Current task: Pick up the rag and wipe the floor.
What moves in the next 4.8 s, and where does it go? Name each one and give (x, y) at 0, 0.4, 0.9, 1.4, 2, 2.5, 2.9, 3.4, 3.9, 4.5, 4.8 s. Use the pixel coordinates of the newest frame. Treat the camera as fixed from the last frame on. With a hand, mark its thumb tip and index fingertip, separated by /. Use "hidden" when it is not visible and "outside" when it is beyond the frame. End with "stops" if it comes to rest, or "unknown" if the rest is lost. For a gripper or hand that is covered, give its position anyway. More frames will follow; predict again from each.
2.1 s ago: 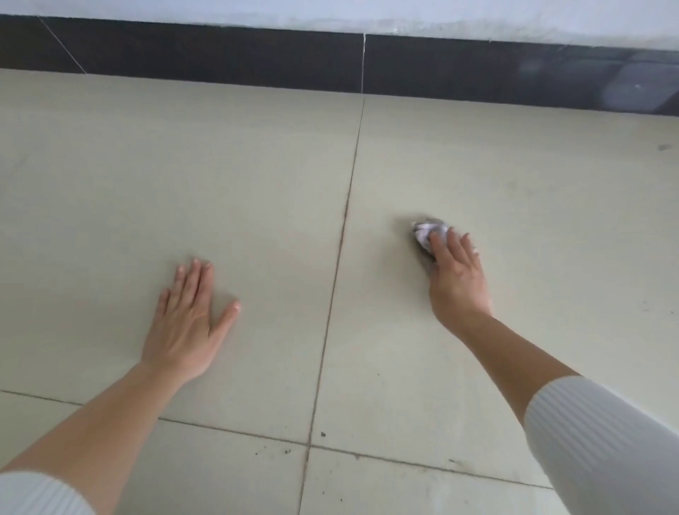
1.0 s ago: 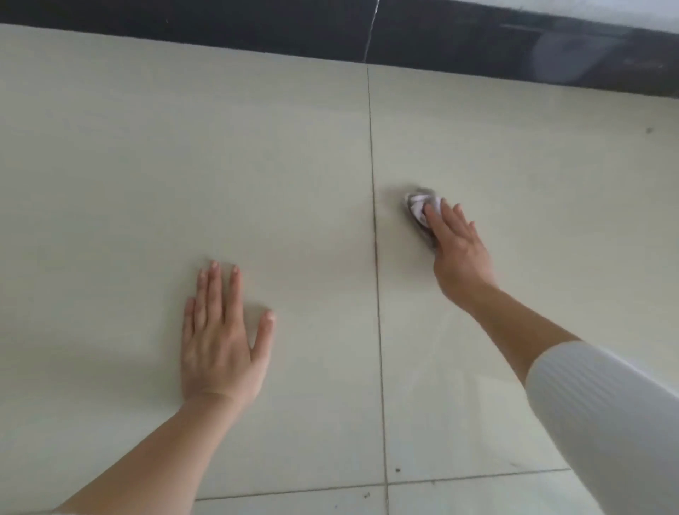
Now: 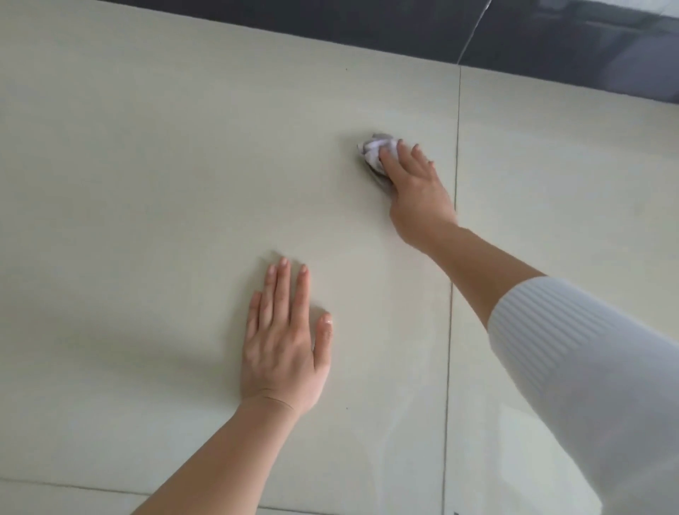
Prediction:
crumpled light grey rag: (379, 156) (327, 284) (385, 213) (233, 270) (229, 166) (388, 212) (212, 493) (397, 324) outside outside outside
left hand: (320, 315)/(297, 270) (301, 306)/(292, 270) (170, 292)/(151, 250) (167, 290)/(151, 251) (167, 290)/(151, 250) (170, 290)/(155, 250) (163, 291)/(153, 250) (178, 332)/(163, 282) (182, 467)/(190, 409) (181, 514)/(185, 451) outside/(179, 458)
right hand: (408, 189)/(387, 143) (366, 314)/(332, 277) (419, 246)/(396, 197) (280, 297)/(242, 264) (264, 195)/(234, 152) (415, 256)/(400, 198) outside/(215, 484) (442, 375)/(410, 305) outside outside outside

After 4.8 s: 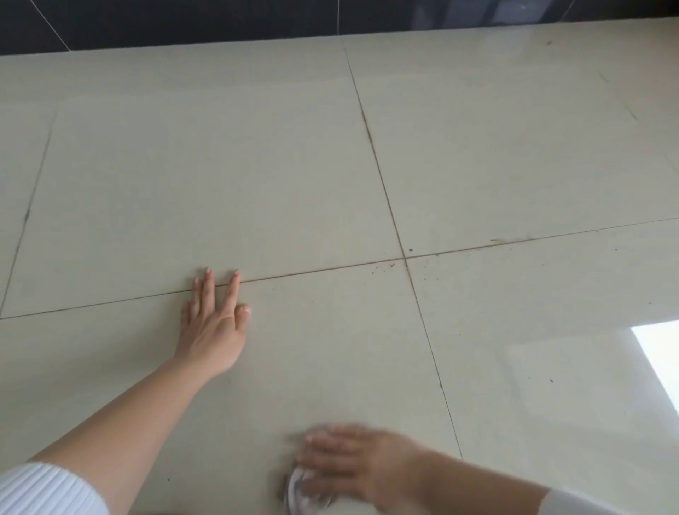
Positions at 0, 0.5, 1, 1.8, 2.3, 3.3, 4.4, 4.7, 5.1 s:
crumpled light grey rag: (303, 486) (292, 290) (309, 250) (249, 264) (161, 373) (118, 352) (35, 441) (123, 217) (18, 309)
left hand: (242, 303)/(232, 268) (196, 340)/(148, 305) (148, 360)/(93, 319) (130, 343)/(96, 312) (116, 340)/(92, 311) (42, 358)/(35, 320) outside outside outside
right hand: (333, 468)/(298, 460) (329, 312)/(303, 283) (351, 268)/(316, 242) (290, 273)/(256, 259) (206, 381)/(170, 368) (168, 351)/(135, 347) (93, 417)/(32, 430) (159, 230)/(124, 203) (72, 306)/(29, 299)

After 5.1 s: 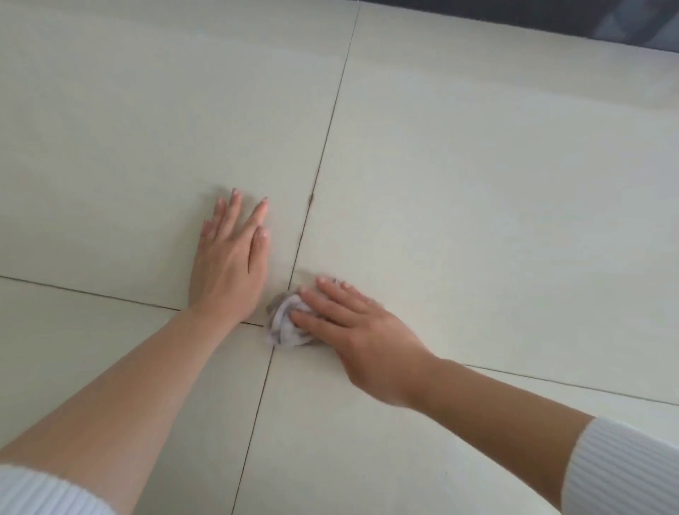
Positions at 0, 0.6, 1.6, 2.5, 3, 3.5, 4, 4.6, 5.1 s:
crumpled light grey rag: (291, 319) (412, 230) (326, 257) (288, 230) (322, 296) outside (481, 409) outside (236, 290)
left hand: (260, 232)/(261, 203) (262, 237)/(262, 205) (262, 237)/(263, 208) (259, 243)/(262, 209) (274, 255)/(269, 209) (220, 346)/(228, 291) (214, 347)/(224, 289) (206, 358)/(217, 296) (86, 351)/(98, 290)
right hand: (349, 336)/(302, 309) (451, 270)/(428, 223) (381, 269)/(334, 249) (340, 247)/(300, 222) (378, 337)/(331, 287) outside/(254, 514) (511, 503)/(502, 398) outside (265, 346)/(250, 284)

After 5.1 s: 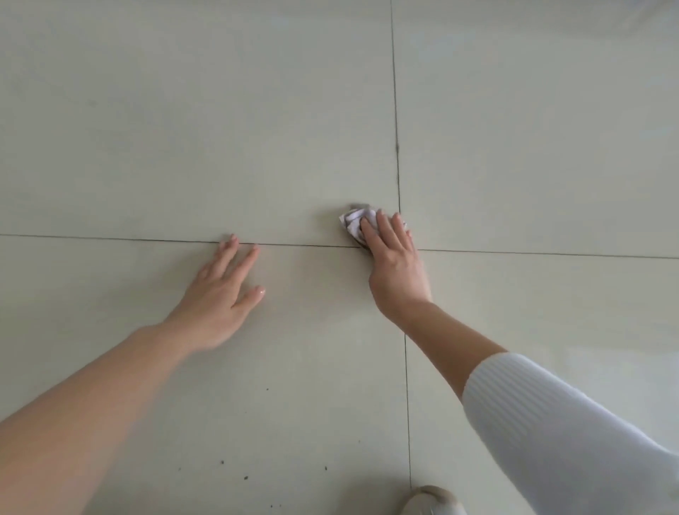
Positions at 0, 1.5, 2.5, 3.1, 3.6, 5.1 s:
crumpled light grey rag: (361, 225) (396, 124) (250, 144) (388, 121) (378, 66) (242, 254)
left hand: (263, 285)/(253, 240) (217, 173)/(216, 153) (191, 154)/(179, 131) (193, 155)/(179, 131) (191, 156)/(179, 131) (193, 159)/(184, 136)
right hand: (393, 263)/(369, 219) (400, 154)/(402, 119) (288, 156)/(260, 138) (407, 159)/(396, 121) (391, 96)/(384, 59) (278, 284)/(250, 251)

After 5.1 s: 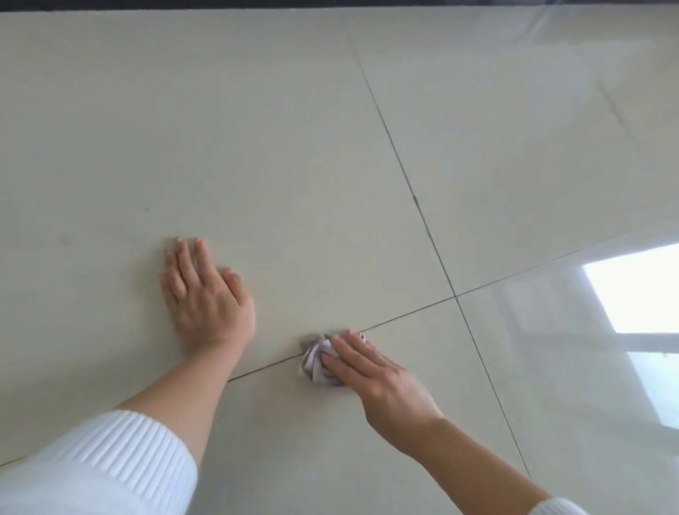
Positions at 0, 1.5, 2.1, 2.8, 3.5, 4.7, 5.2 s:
crumpled light grey rag: (323, 360) (309, 494) (385, 302) (265, 303) (181, 252) (48, 298) (75, 101)
left hand: (224, 273)/(197, 248) (224, 507)/(205, 427) outside/(47, 484) outside outside outside outside
right hand: (376, 378)/(328, 352) (348, 512)/(320, 471) (401, 327)/(402, 302) (287, 322)/(280, 294) (208, 266)/(199, 240) (93, 296)/(57, 279) (96, 120)/(100, 95)

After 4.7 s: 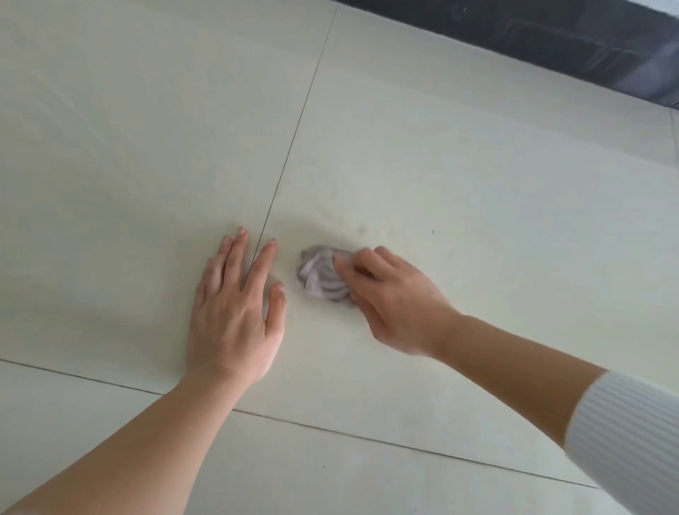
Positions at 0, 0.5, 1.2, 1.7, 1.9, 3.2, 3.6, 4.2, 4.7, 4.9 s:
crumpled light grey rag: (326, 273) (413, 109) (355, 133) (318, 370) (300, 500) outside outside outside outside outside
left hand: (274, 286)/(265, 244) (272, 285)/(265, 246) (273, 286)/(265, 245) (277, 290)/(272, 245) (275, 287)/(272, 246) outside/(204, 474) outside/(204, 489) outside/(181, 510) outside/(167, 512) outside/(90, 514)
right hand: (360, 291)/(340, 260) (422, 132)/(433, 111) (380, 154)/(370, 129) (354, 398)/(325, 344) outside/(307, 477) outside outside outside outside outside

